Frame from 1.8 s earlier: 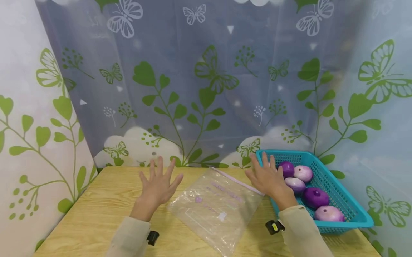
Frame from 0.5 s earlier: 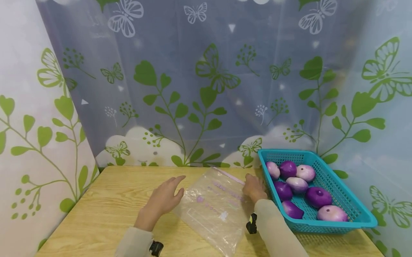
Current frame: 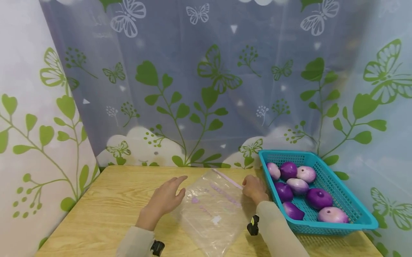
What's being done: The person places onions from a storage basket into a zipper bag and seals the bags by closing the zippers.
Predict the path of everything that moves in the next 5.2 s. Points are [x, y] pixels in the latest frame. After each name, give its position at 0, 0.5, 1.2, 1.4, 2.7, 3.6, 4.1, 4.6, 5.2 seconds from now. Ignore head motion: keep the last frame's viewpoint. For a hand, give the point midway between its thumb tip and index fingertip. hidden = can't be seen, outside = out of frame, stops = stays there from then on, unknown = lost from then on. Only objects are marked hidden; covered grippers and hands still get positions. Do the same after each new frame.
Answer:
clear zipper bag with pink seal: [214, 211] [207, 213] [194, 209] [189, 206] [188, 197] [178, 186] [195, 186] [198, 177] [198, 172]
left hand: [188, 180] [190, 182] [202, 185] [204, 186] [207, 193] [208, 185] [205, 183] [204, 185] [198, 181]
right hand: [244, 185] [239, 192] [224, 190] [219, 191] [220, 191] [218, 203] [216, 190] [216, 193] [224, 199]

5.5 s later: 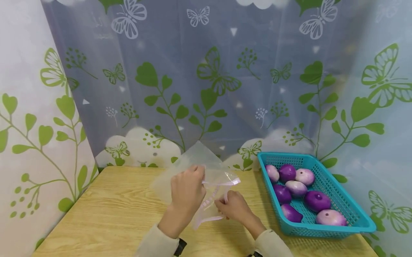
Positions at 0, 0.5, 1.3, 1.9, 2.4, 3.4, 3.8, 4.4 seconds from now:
clear zipper bag with pink seal: [196, 181] [195, 193] [196, 196] [200, 196] [197, 197] [203, 213] [204, 214] [205, 216]
left hand: [196, 179] [204, 182] [198, 168] [201, 174] [208, 177] [212, 184] [214, 184] [212, 188]
right hand: [220, 203] [217, 203] [220, 203] [233, 199] [224, 184] [229, 190] [229, 192] [231, 193]

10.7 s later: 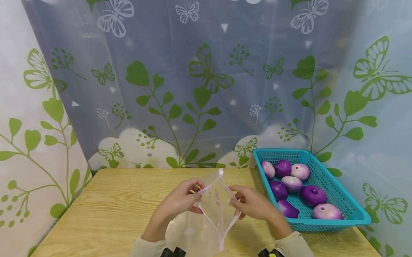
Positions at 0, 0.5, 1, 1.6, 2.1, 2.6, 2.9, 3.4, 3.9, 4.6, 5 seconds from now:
purple and white onion: [288, 209] [288, 209] [288, 209] [288, 209] [288, 210] [289, 209] [291, 209] [286, 193] [278, 181] [261, 179] [249, 180]
right hand: [226, 192] [236, 188] [255, 186] [275, 194] [274, 200] [280, 202] [282, 202] [281, 187] [274, 174] [260, 173] [249, 175]

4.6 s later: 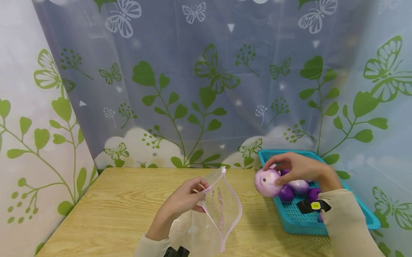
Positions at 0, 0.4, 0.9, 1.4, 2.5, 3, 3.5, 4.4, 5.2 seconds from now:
purple and white onion: [268, 183] [257, 184] [241, 191] [232, 191] [226, 187] [224, 189] [224, 192] [223, 194] [223, 196]
right hand: [266, 175] [255, 177] [241, 184] [231, 185] [224, 181] [222, 183] [220, 186] stops

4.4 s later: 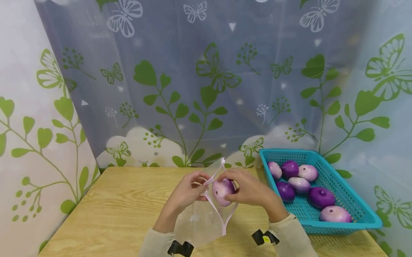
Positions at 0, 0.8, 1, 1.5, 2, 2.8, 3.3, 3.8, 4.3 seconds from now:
purple and white onion: [224, 193] [224, 194] [224, 196] [224, 197] [222, 197] [207, 206] stops
right hand: [220, 186] [221, 188] [222, 189] [220, 190] [220, 189] [248, 167] [264, 167] [283, 172] [288, 177]

